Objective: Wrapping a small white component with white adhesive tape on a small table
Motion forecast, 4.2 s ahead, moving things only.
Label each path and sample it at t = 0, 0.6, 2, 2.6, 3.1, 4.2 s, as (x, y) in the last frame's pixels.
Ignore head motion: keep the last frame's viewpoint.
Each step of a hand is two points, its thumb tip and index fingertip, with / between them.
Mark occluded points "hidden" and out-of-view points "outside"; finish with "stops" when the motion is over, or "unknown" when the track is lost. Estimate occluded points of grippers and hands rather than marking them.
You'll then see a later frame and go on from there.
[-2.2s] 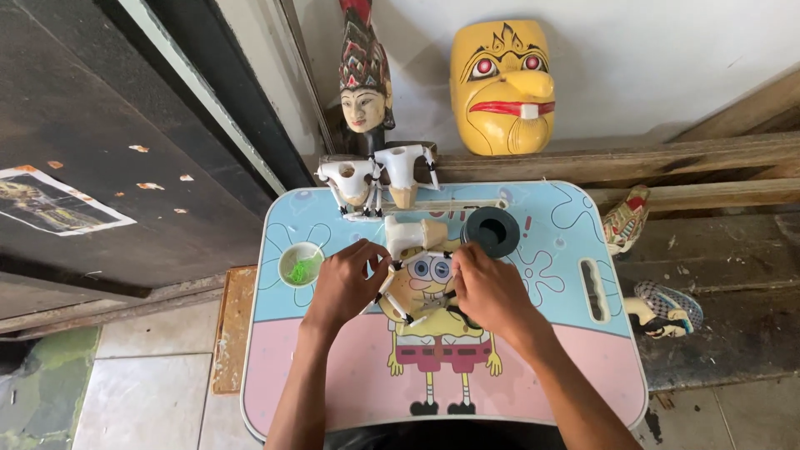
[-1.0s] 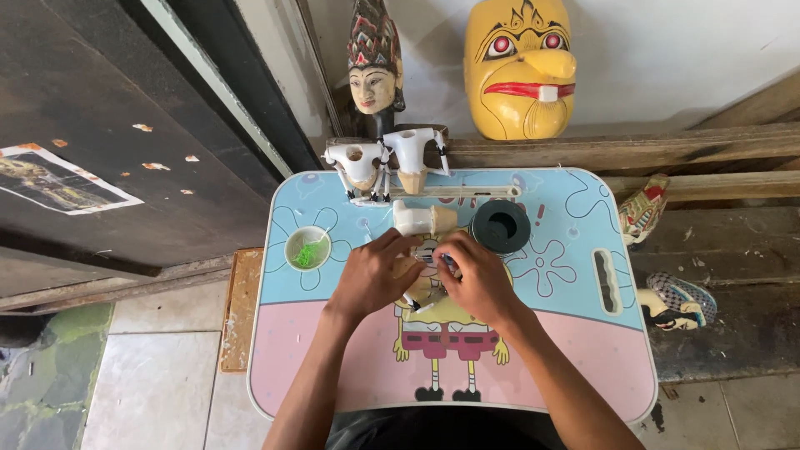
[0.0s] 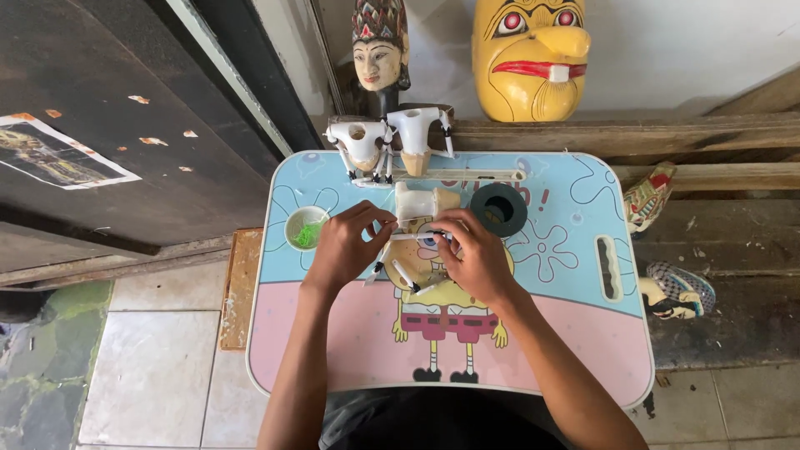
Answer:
white jointed puppet arm with black thread: (405, 236) (411, 236) (414, 236) (416, 235) stops
left hand: (392, 225)/(393, 225) (396, 230)/(399, 228) (405, 231)/(406, 229) (414, 234)/(415, 234) (421, 243)/(424, 241) (422, 244)/(422, 245)
right hand: (438, 237)/(431, 228) (441, 282)/(436, 283) (437, 253)/(433, 246) (426, 252)/(429, 222) (432, 240)/(430, 214) (431, 237)/(433, 211)

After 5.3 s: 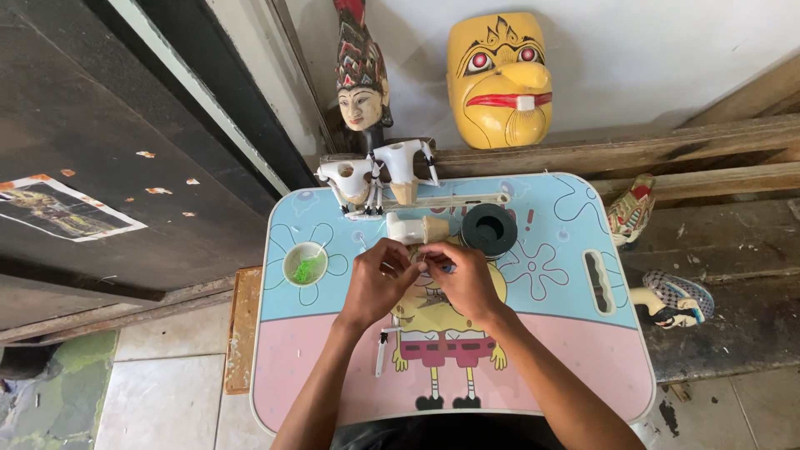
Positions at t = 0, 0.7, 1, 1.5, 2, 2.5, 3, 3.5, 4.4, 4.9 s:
left hand: (421, 268)/(409, 257) (414, 267)/(409, 258) (402, 258)/(400, 253) (412, 266)/(409, 257) (416, 268)/(409, 252) (416, 256)/(415, 250) (411, 254)/(410, 249) (403, 249)/(403, 248) stops
right hand: (426, 264)/(419, 251) (420, 264)/(416, 235) (423, 272)/(419, 238) (421, 266)/(422, 235) (422, 261)/(417, 248) (420, 266)/(415, 253) (409, 268)/(423, 270) (430, 263)/(438, 276) (439, 262)/(453, 276) (438, 241)/(442, 244)

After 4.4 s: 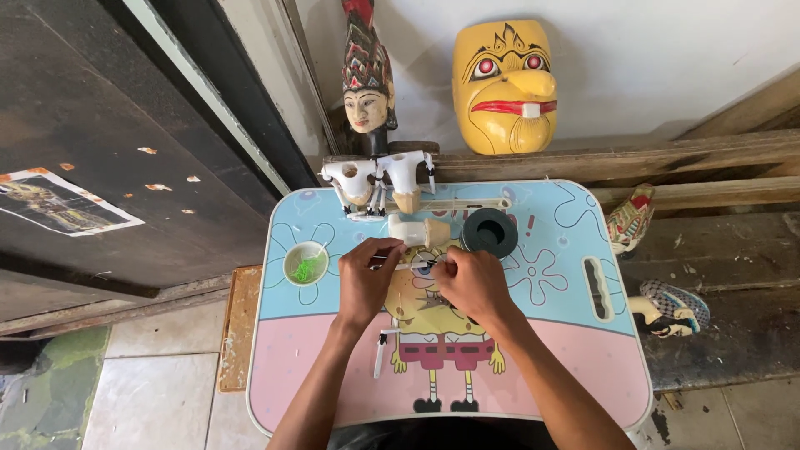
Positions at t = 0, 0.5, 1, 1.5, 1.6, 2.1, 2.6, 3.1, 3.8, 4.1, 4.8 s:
left hand: (401, 248)/(401, 245) (403, 249)/(402, 247) (399, 247)/(400, 246) (407, 250)/(408, 248) (408, 252)/(410, 248) (415, 256)/(415, 251) (405, 249)/(403, 243) (410, 260)/(417, 255) (409, 256)/(411, 254) (410, 257)/(412, 256) (416, 270)/(423, 265)
right hand: (440, 265)/(454, 279) (441, 244)/(445, 247) (437, 259)/(439, 260) (449, 277)/(451, 281) (452, 279)/(455, 283) (426, 267)/(420, 242) (425, 256)/(418, 250) (425, 258)/(419, 252) (425, 257)/(419, 248) (423, 260)/(417, 249) (435, 265)/(432, 262)

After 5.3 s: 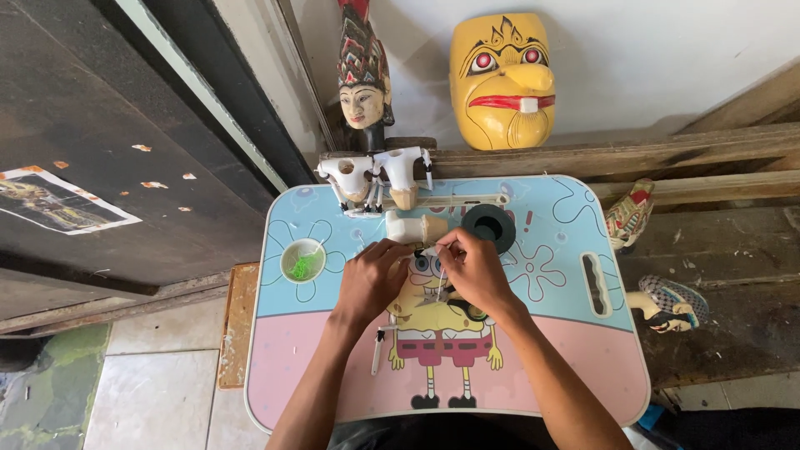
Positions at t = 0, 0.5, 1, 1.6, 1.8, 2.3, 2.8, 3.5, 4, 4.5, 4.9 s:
left hand: (405, 261)/(412, 254) (397, 260)/(412, 232) (407, 255)/(410, 238) (409, 256)/(415, 234) (409, 254)/(411, 237) (415, 259)/(406, 248) (418, 259)/(407, 250) (418, 262)/(411, 252) (414, 259)/(407, 250) (417, 262)/(412, 254) (407, 254)/(412, 230)
right hand: (439, 251)/(436, 247) (434, 249)/(431, 244) (428, 253)/(426, 247) (432, 251)/(430, 245) (432, 250)/(430, 244) (427, 253)/(426, 246) (429, 257)/(427, 250) (432, 255)/(429, 253) (428, 251)/(420, 232) (427, 258)/(424, 241) (426, 260)/(421, 246)

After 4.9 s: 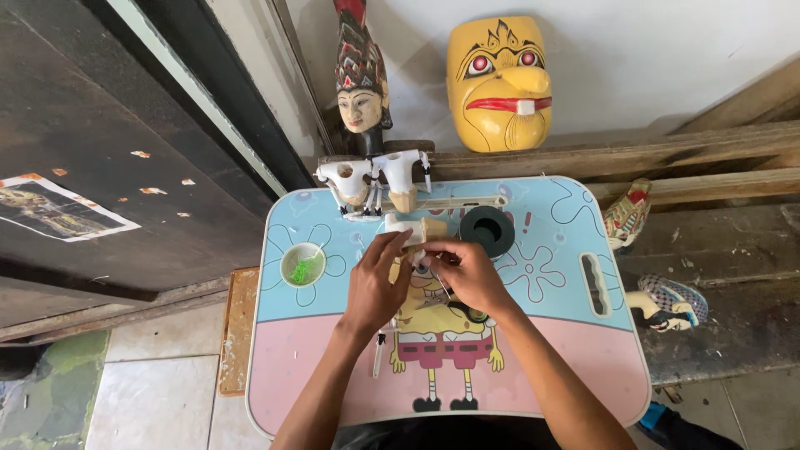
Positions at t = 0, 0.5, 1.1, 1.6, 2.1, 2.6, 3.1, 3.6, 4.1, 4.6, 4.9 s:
white jointed puppet arm with black thread: (415, 260) (419, 262) (412, 280) (410, 286) (400, 297) (400, 296) (408, 284) (399, 298) stops
left hand: (407, 258)/(412, 234) (412, 258)/(417, 257) (400, 254)/(406, 254) (399, 255)/(405, 258) (389, 248)/(394, 251) (400, 253)/(404, 253) (411, 258)/(417, 257) (390, 257)/(398, 244) (396, 263)/(403, 225) (416, 260)/(400, 226) (417, 258)/(396, 226)

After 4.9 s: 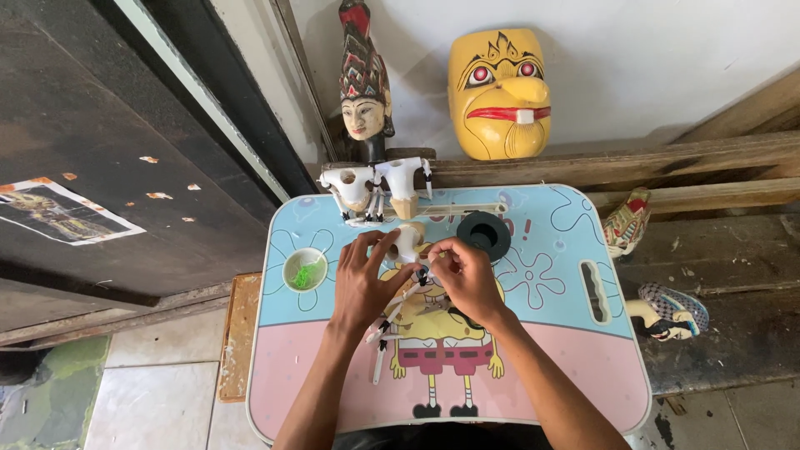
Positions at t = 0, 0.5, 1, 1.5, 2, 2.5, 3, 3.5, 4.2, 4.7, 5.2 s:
left hand: (417, 263)/(397, 232) (420, 264)/(396, 233) (419, 266)/(397, 236) (418, 264)/(394, 234) (418, 268)/(396, 237) (419, 266)/(394, 235) (420, 267)/(394, 234) (419, 268)/(394, 236) (419, 268)/(394, 237) (407, 264)/(396, 260) (396, 268)/(398, 267)

